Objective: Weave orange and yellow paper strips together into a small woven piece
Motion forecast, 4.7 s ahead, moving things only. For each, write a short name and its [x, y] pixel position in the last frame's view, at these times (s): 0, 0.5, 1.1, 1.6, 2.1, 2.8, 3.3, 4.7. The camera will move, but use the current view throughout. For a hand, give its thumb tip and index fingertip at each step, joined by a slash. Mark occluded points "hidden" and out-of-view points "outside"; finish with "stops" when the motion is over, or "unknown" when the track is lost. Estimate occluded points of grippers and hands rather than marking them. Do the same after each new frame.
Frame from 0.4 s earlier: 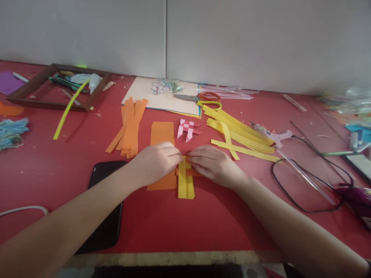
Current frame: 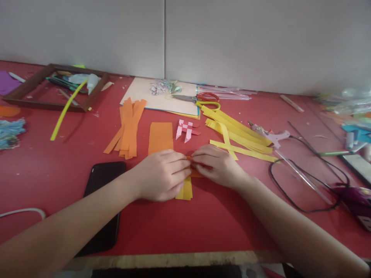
left hand: [184, 182]/[193, 171] [192, 180]/[190, 168] [193, 199]/[186, 167] [195, 204]/[185, 167] [195, 205]/[185, 166] [196, 210]/[185, 167] stops
right hand: [197, 163]/[191, 164] [199, 164]/[192, 164] [198, 164]/[191, 165] [197, 165]/[194, 170] [198, 161]/[195, 162] [198, 162]/[200, 163] [200, 160]/[198, 164] [197, 163]/[194, 157]

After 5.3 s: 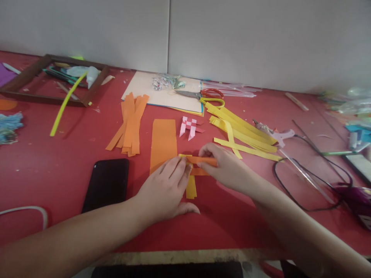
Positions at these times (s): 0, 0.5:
right hand: [203, 161]/[203, 160] [198, 155]/[196, 154]

